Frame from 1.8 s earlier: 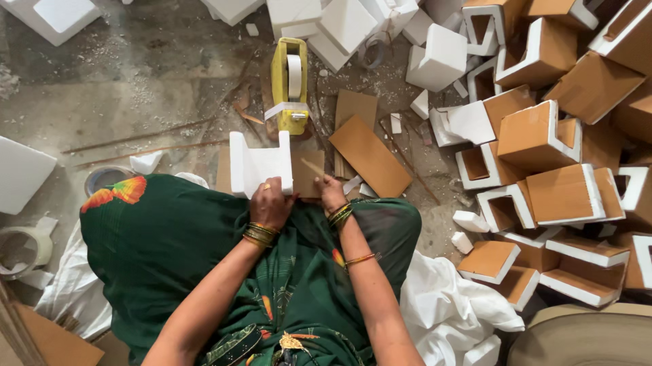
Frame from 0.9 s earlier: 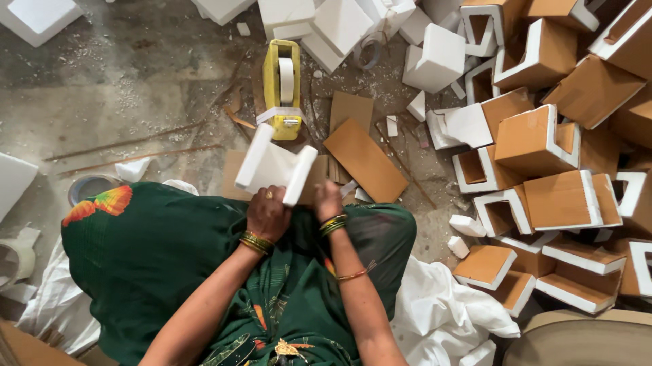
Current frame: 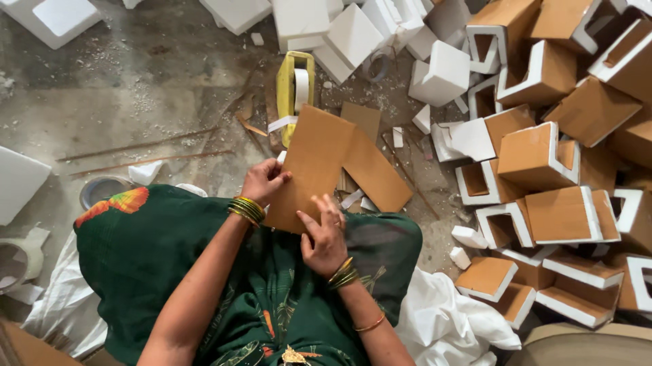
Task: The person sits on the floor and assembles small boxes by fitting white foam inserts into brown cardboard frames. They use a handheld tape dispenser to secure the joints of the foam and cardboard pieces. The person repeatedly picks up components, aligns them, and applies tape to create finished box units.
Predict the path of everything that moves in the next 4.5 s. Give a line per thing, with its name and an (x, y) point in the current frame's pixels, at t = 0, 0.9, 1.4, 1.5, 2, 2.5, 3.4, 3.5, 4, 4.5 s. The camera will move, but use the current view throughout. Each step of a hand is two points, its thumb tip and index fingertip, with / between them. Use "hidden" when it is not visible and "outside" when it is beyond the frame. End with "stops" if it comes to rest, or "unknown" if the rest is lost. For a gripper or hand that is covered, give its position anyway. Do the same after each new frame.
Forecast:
white U-shaped foam insert: (280, 159) (297, 183) (299, 181) (300, 184) (296, 183) (291, 192) (279, 194) (279, 194) (279, 188) (286, 200)
short brown cardboard liner: (310, 169) (298, 180) (299, 179) (300, 183) (296, 183) (312, 192) (279, 194) (279, 194) (275, 192) (283, 201)
stack of grey-brown cardboard sheets: (3, 355) (3, 355) (3, 355) (3, 355) (3, 355) (3, 355) (3, 355) (3, 355) (3, 355) outside
left hand: (288, 174)/(282, 172) (272, 179)/(268, 175) (274, 175)/(264, 173) (273, 180)/(263, 176) (270, 176)/(267, 158) (256, 207)/(262, 195) (258, 182)/(258, 165) (258, 183)/(258, 168) (257, 180)/(258, 166) (37, 274)/outside
right hand: (303, 233)/(301, 207) (317, 184)/(316, 179) (309, 178)/(317, 175) (307, 179)/(316, 174) (323, 172)/(327, 177) (321, 208)/(340, 178) (290, 188)/(296, 176) (290, 188)/(296, 176) (280, 221)/(281, 203) (288, 229)/(286, 218)

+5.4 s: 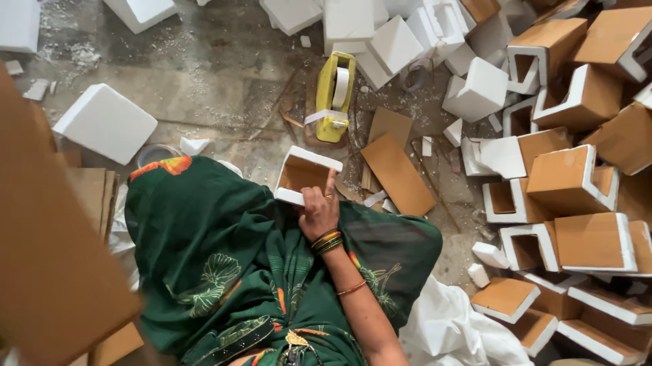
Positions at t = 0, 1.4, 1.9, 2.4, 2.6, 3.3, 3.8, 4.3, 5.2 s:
white U-shaped foam insert: (307, 176) (322, 182) (323, 182) (325, 184) (326, 184) (325, 184) (326, 185) (326, 185) (414, 187)
short brown cardboard liner: (305, 176) (325, 176) (327, 174) (329, 176) (329, 177) (328, 176) (330, 178) (331, 179) (429, 190)
long brown cardboard strip: (51, 244) (249, 210) (242, 194) (192, 141) (246, 150) (225, 105) (189, 74) (192, 86) (305, 156)
long brown cardboard strip: hidden hidden hidden hidden hidden hidden hidden (218, 94) (199, 86)
left hand: (47, 228)/(50, 221) (238, 224)/(209, 176) (260, 263)/(252, 224) (211, 191)/(192, 169) (188, 184)/(166, 156) (226, 167)/(226, 154) (163, 148)/(159, 139) (222, 135)/(158, 114) (238, 189)/(286, 198)
right hand: (302, 205)/(303, 192) (315, 207)/(328, 195) (316, 206)/(329, 195) (316, 209)/(330, 197) (316, 209)/(330, 198) (317, 209)/(331, 197) (318, 211)/(331, 200) (318, 210)/(333, 200) (387, 218)/(408, 211)

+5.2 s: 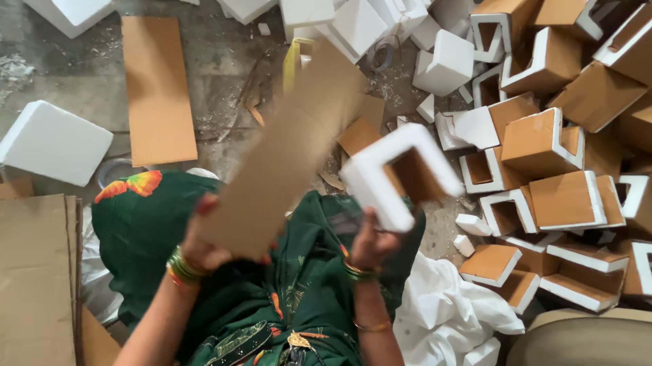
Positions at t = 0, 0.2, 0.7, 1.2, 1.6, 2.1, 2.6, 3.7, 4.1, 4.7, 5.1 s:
white U-shaped foam insert: (397, 175) (421, 175) (322, 161) (312, 161) (306, 191) (286, 176) (286, 160) (290, 166) (287, 165) (287, 169) (285, 173)
short brown cardboard liner: (413, 177) (432, 177) (330, 154) (313, 157) (300, 190) (283, 175) (287, 159) (288, 160) (286, 165) (288, 170) (285, 174)
long brown cardboard strip: (283, 150) (313, 173) (288, 174) (335, 133) (321, 139) (295, 146) (274, 189) (282, 206) (282, 206) (286, 210) (285, 215)
left hand: (214, 190)/(266, 195) (264, 178)/(293, 202) (264, 163)/(289, 188) (274, 159)/(297, 177) (278, 137)/(300, 158) (275, 129)/(283, 145) (290, 149)/(290, 132) stops
right hand: (372, 208)/(393, 199) (388, 215)/(419, 209) (302, 176)/(323, 172) (280, 184)/(308, 172) (304, 224)/(308, 205) (293, 202)/(290, 192) (289, 183)/(284, 171) (281, 160)/(279, 160) (308, 175)/(306, 175) (300, 164)/(301, 164) (300, 166)/(307, 169)

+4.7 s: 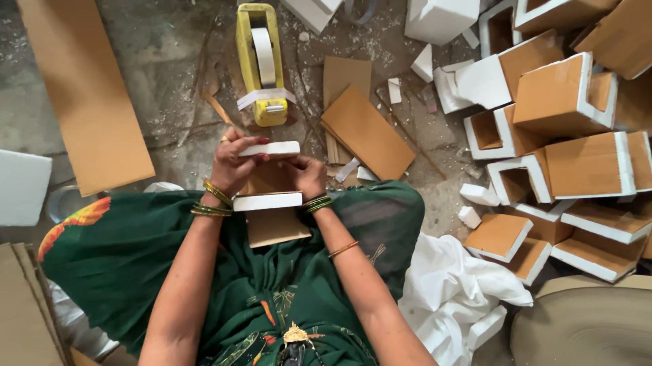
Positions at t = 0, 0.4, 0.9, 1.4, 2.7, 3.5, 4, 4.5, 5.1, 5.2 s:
white U-shaped foam insert: (269, 177) (268, 179) (271, 183) (272, 182) (287, 184) (287, 189) (284, 179) (289, 184) (275, 179) (275, 192)
short brown cardboard liner: (270, 178) (269, 180) (273, 183) (275, 182) (274, 182) (283, 187) (283, 178) (290, 181) (275, 185) (275, 194)
long brown cardboard strip: (276, 226) (276, 227) (280, 231) (280, 230) (287, 226) (289, 231) (289, 222) (290, 219) (259, 210) hidden
left hand: (267, 157)/(264, 140) (267, 161)/(264, 145) (268, 165)/(266, 149) (269, 163)/(259, 148) (262, 161)/(266, 145) (270, 169)/(268, 152) (270, 165)/(254, 142) (273, 166)/(264, 144) (259, 175)/(261, 140) (256, 180)/(268, 150)
right hand: (284, 163)/(286, 161) (285, 161)/(294, 161) (288, 129)/(290, 137) (279, 139)/(278, 137) (279, 179)/(277, 178) (267, 132)/(279, 126) (269, 137)/(276, 132) (271, 153)/(268, 137) (297, 161)/(311, 144) (293, 173)/(307, 142)

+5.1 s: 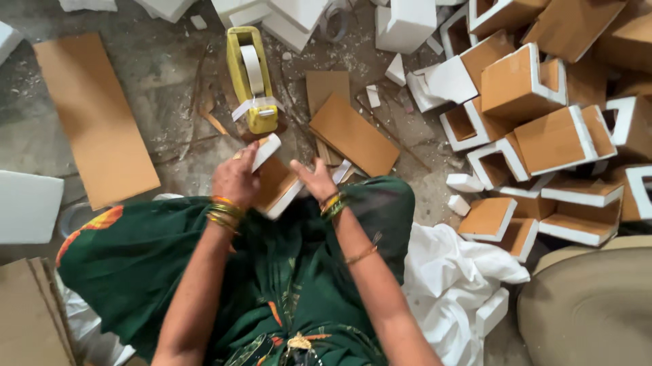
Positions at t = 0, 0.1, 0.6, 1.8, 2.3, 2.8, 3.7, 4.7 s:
white U-shaped foam insert: (273, 178) (274, 190) (272, 180) (279, 182) (281, 191) (293, 186) (282, 186) (284, 184)
short brown cardboard liner: (273, 183) (274, 192) (271, 183) (282, 183) (280, 192) (293, 187) (279, 184) (284, 183)
left hand: (258, 175)/(258, 143) (256, 179)/(265, 151) (266, 167)/(265, 145) (281, 167)/(262, 151) (278, 171)/(261, 154) (283, 168)/(277, 144) (259, 167)/(261, 152) (271, 170)/(253, 150)
right hand: (292, 164)/(304, 150) (289, 173)/(299, 145) (279, 164)/(284, 135) (293, 169)/(300, 161) (280, 156)/(279, 152) (311, 172)/(297, 149) (273, 154)/(270, 152) (262, 139)/(272, 137)

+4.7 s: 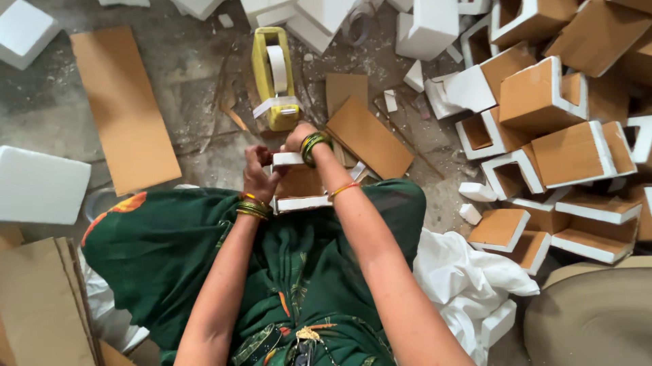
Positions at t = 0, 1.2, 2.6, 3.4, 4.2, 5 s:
white U-shaped foam insert: (300, 183) (279, 165) (310, 193) (342, 232) (327, 264) (314, 328)
short brown cardboard liner: (300, 182) (286, 174) (316, 191) (361, 226) hidden hidden
long brown cardboard strip: hidden (275, 191) (270, 196) (317, 251) (343, 316) (351, 345)
left hand: (289, 169)/(272, 148) (275, 184)/(265, 180) (281, 208)/(262, 187) (290, 234)/(293, 215) (327, 316)/(357, 338) outside
right hand: (280, 138)/(289, 137) (295, 151)/(296, 148) (340, 143)/(332, 150) (326, 168)/(318, 174) (332, 260)/(317, 243) outside/(353, 335)

